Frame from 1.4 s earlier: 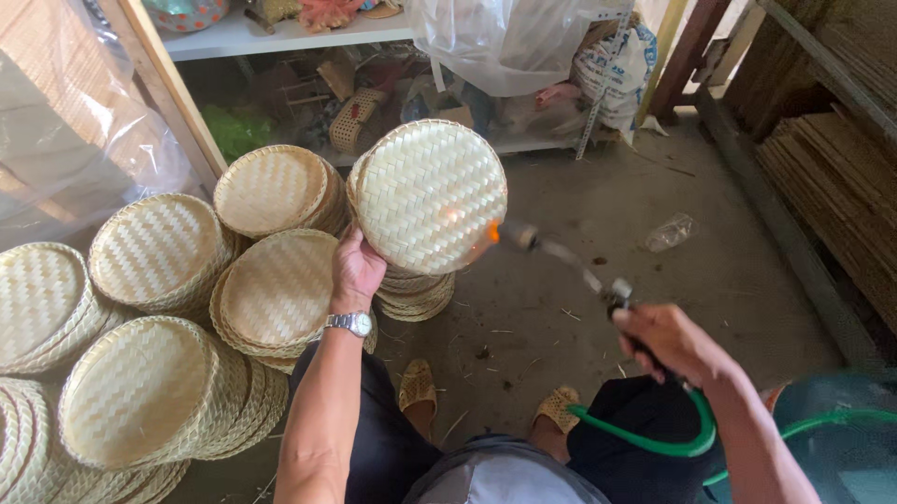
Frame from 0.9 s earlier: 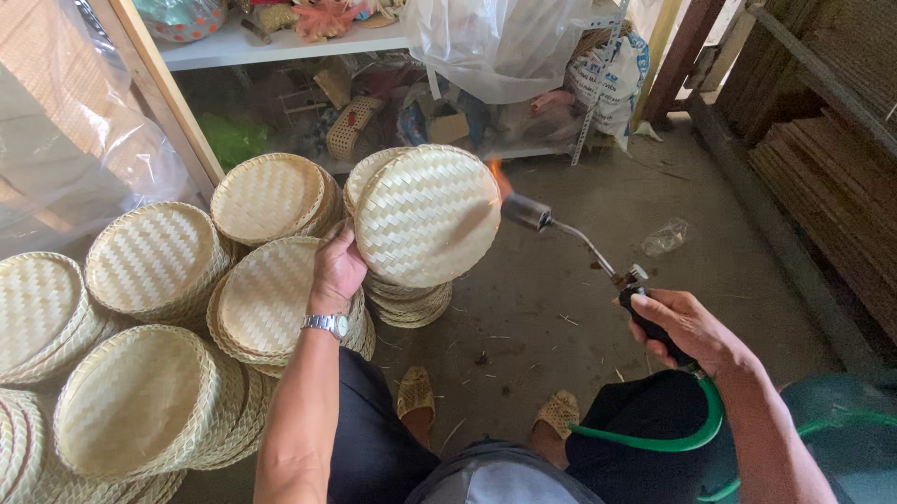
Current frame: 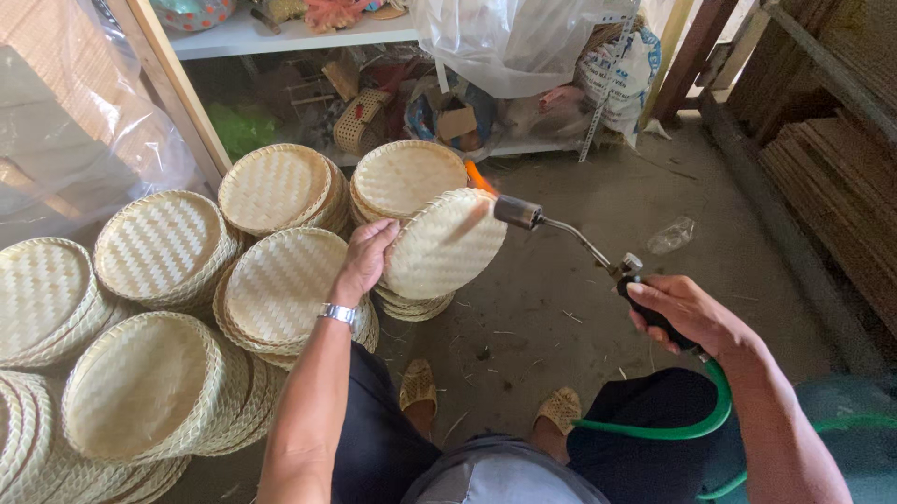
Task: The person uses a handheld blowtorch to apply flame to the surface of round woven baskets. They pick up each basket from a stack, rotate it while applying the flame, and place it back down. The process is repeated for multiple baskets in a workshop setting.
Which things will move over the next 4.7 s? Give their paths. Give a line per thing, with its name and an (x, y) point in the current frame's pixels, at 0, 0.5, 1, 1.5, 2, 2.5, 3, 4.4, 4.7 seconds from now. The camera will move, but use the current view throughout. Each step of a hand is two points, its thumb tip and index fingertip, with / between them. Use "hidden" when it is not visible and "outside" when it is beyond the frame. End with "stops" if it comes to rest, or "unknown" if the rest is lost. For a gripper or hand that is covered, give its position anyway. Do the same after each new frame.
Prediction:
round woven bamboo basket: (446, 244) (470, 250) (465, 213) (466, 222) (475, 222) (477, 216) (477, 236) (278, 276) (288, 285)
gas blowtorch with green hose: (601, 260) (589, 265) (593, 303) (620, 262) (622, 281) (580, 315) (619, 258) (607, 274) (598, 275)
left hand: (395, 227)/(404, 227) (439, 238)/(458, 234) (410, 214)/(422, 204) (405, 216)/(418, 205) (410, 216)/(424, 206) (416, 212)/(428, 203) (436, 227)/(449, 219) (295, 336)/(307, 317) (299, 348)/(309, 329)
right hand: (631, 287)/(638, 317) (618, 285)/(630, 317) (621, 327)/(638, 361) (637, 289)/(644, 322) (642, 309)/(654, 341) (617, 336)/(634, 366) (650, 290)/(651, 320) (620, 308)/(618, 325) (611, 311)/(610, 328)

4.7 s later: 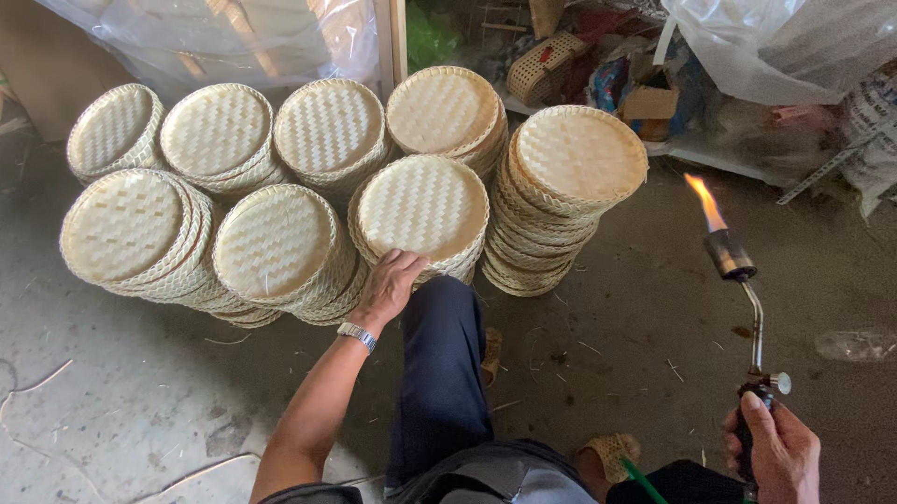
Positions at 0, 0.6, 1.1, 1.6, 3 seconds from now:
gas blowtorch with green hose: (757, 350) (729, 340) (720, 357) (726, 349) (805, 422)
left hand: (408, 272)/(424, 259) (566, 317)/(568, 285) (689, 413)/(702, 395) (696, 409)/(710, 389) (729, 438)/(739, 434)
right hand: (752, 397)/(738, 413) (677, 389)/(679, 386) (661, 413)/(688, 385) (695, 397)/(720, 372) (757, 432)/(784, 445)

